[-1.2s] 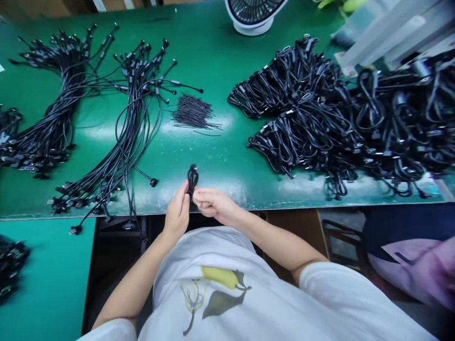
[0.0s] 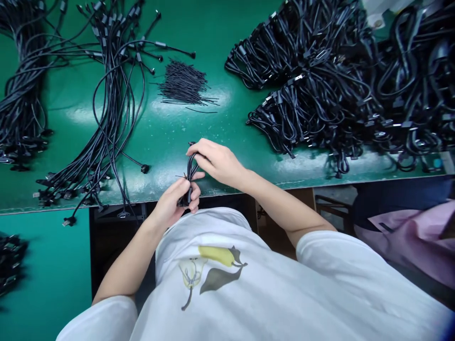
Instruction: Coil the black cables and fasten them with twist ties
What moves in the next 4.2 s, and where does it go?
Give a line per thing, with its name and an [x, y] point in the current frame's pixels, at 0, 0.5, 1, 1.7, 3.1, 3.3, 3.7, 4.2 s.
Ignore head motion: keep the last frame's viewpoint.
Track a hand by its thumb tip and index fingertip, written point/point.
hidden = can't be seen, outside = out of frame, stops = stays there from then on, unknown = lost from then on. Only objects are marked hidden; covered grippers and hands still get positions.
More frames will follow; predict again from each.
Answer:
black cable: [189, 176] [163, 166] [170, 164] [195, 155] outside outside hidden hidden
black cable: hidden hidden hidden hidden hidden hidden [121, 171] [105, 175]
left hand: [192, 180]/[200, 179] [169, 161]/[173, 161] [174, 165]/[182, 161] [198, 159]/[196, 171] unknown
right hand: [197, 154]/[186, 153] [184, 186]/[183, 176] [188, 181]/[186, 173] [196, 146]/[208, 159] outside [392, 70]/[440, 30] [192, 159]/[190, 155] [119, 175]/[110, 175]

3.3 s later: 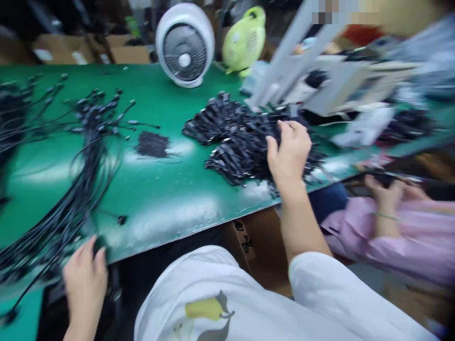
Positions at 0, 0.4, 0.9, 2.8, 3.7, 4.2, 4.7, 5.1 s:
black cable: hidden [93, 228] [75, 235] [42, 245] [73, 231] [119, 230] [144, 232] [147, 239]
right hand: [263, 140]/[271, 126] [168, 202]/[166, 199] [93, 232]/[81, 234] [109, 195]/[122, 195] [172, 199]/[168, 199] [129, 211]/[133, 210] [138, 196]/[132, 208] [140, 185]/[132, 209]

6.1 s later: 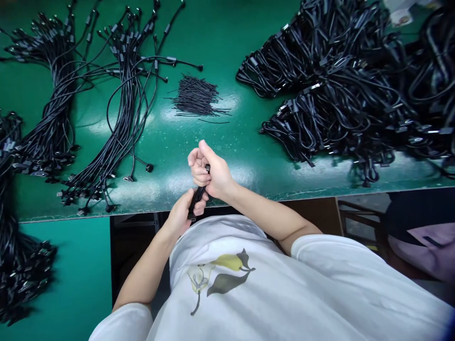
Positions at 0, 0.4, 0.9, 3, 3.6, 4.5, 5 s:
black cable: [199, 192] [190, 191] [186, 183] [198, 178] [188, 182] [177, 168] [214, 179]
black twist tie: [214, 121] [212, 121] [179, 184] hidden [189, 184] [183, 176] hidden
left hand: [199, 189]/[207, 200] [194, 192]/[199, 193] [188, 184]/[193, 180] unknown
right hand: [199, 138]/[191, 164] [216, 131]/[215, 132] [198, 184]/[196, 184] [197, 186]/[205, 191] [201, 180]/[203, 184] [195, 190]/[194, 188] [201, 173]/[201, 176]

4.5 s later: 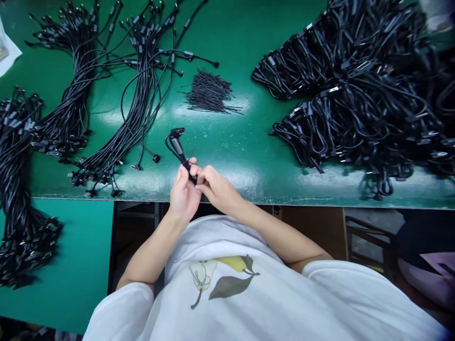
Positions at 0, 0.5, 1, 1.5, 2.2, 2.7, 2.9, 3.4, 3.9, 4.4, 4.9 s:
black cable: [183, 159] [218, 173] [419, 85] outside hidden hidden hidden hidden hidden hidden hidden
black cable: hidden hidden hidden hidden [146, 93] [136, 46] [147, 124] [181, 99] hidden [269, 173] [174, 161]
left hand: [182, 164]/[193, 161] [219, 184]/[219, 192] unknown
right hand: [199, 183]/[198, 181] [206, 165]/[206, 168] [416, 102]/[417, 82] outside [178, 116]/[175, 125] [138, 71]/[140, 78] [155, 144]/[149, 149] [253, 88]/[245, 87] unknown

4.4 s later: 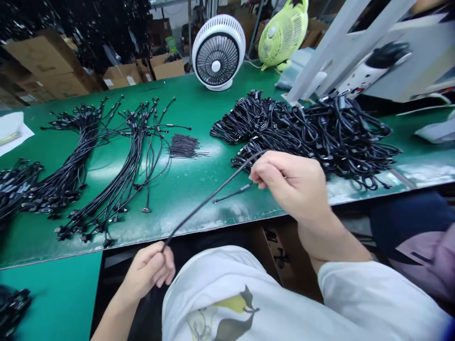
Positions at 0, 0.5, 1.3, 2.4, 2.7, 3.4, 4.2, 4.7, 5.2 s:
black cable: [222, 188] [163, 197] [144, 195] [160, 197] [164, 203] [167, 217] [162, 204] [152, 204] [149, 202]
right hand: [258, 169]/[255, 177] [200, 211]/[202, 211] [214, 190]/[209, 191] [199, 220]/[206, 224] [175, 195]/[176, 192] [179, 199]/[179, 204] [183, 220]/[177, 209] [201, 193]/[189, 188] [196, 195]/[188, 186]

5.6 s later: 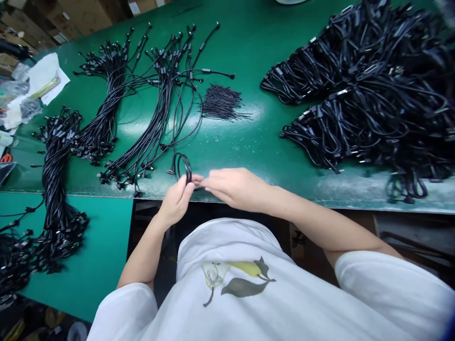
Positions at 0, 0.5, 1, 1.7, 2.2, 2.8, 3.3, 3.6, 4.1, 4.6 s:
black cable: [183, 170] [199, 183] [207, 187] [213, 187] [216, 187] [207, 169] [201, 166] [211, 163] [211, 178] [211, 189]
black twist tie: hidden hidden hidden hidden hidden hidden [248, 112] [203, 168] hidden hidden
left hand: [191, 181]/[197, 177] [193, 184]/[198, 198] [214, 202]/[211, 212] [214, 194]/[213, 205] [218, 191]/[216, 198] [209, 177]/[211, 185] [205, 171]/[210, 171] [211, 171]/[215, 163] [206, 188]/[211, 191] [212, 190]/[212, 192]
right hand: [208, 191]/[202, 193] [205, 163]/[207, 173] [210, 158]/[193, 177] [214, 193]/[214, 191] [217, 194]/[225, 190] [232, 126]/[229, 127] [254, 115]/[252, 114] [215, 174]/[214, 178] [211, 191]/[206, 190] [207, 196]/[211, 192]

